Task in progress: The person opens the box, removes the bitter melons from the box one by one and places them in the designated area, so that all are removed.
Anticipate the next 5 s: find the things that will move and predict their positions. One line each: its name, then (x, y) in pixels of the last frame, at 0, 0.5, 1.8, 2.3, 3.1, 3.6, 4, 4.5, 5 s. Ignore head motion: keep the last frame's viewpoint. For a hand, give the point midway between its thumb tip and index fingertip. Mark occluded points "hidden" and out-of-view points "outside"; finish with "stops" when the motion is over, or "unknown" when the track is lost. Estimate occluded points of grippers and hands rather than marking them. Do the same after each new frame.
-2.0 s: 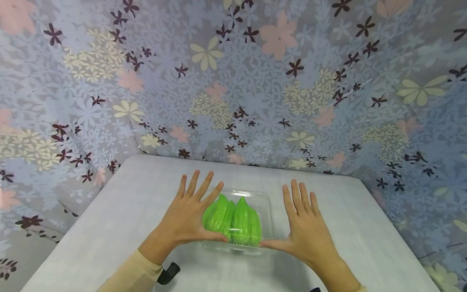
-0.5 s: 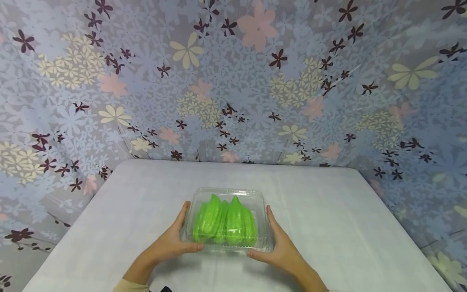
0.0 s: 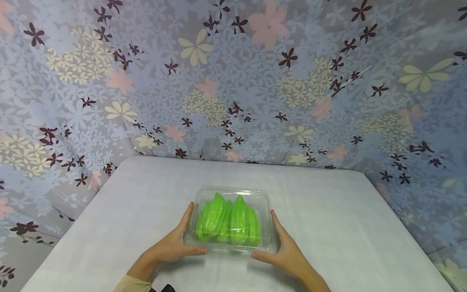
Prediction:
left hand: (206, 222) (207, 221) (204, 219) (202, 219) (203, 218) (209, 204) (212, 208) (213, 214) (213, 214)

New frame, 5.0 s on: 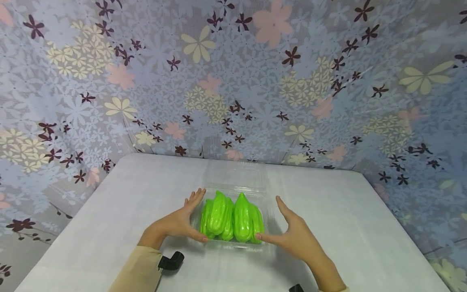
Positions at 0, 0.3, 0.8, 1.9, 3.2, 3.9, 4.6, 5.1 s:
long pointed green bitter melon: (242, 217) (242, 217) (242, 217) (242, 217) (244, 211) (269, 198) (302, 198) (317, 202)
right hand: (272, 213) (266, 203) (256, 206) (249, 214) (249, 210) (276, 198) (308, 198) (324, 201)

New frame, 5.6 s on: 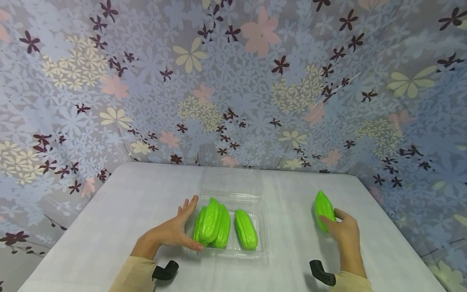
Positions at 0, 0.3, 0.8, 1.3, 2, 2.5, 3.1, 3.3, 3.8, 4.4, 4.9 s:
right hand: (334, 211) (340, 214) (339, 215) (331, 197) (298, 195) (282, 200) (263, 209) (259, 212) (250, 221) (249, 224) (245, 235)

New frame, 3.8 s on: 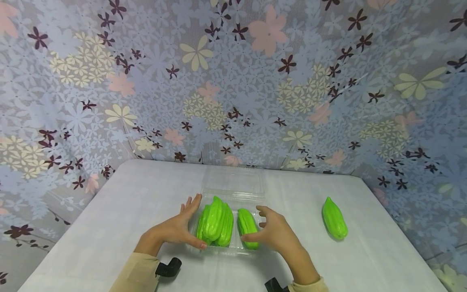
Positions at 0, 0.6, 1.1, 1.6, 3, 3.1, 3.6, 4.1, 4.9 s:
shorter green bitter melon: (248, 228) (248, 226) (245, 224) (244, 224) (262, 208) (262, 208) (275, 204) (287, 202) (304, 208)
right hand: (254, 221) (253, 223) (249, 234) (249, 235) (267, 212) (269, 211) (280, 207) (293, 206) (311, 209)

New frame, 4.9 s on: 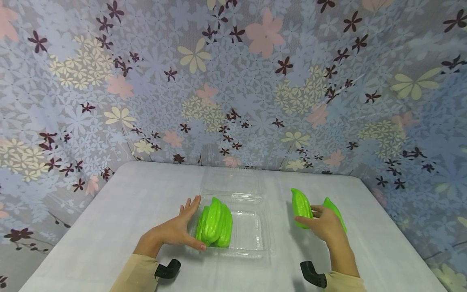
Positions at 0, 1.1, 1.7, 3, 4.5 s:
shorter green bitter melon: (302, 208) (313, 213) stops
right hand: (309, 210) (320, 216) (324, 219) (321, 217) (319, 209)

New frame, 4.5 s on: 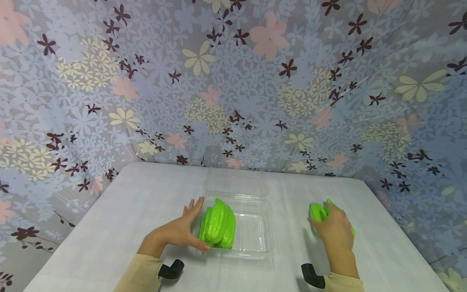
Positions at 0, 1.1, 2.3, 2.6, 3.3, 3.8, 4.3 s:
right hand: (322, 211) (300, 198) (267, 206) (259, 209) (251, 214) (249, 216) (244, 218)

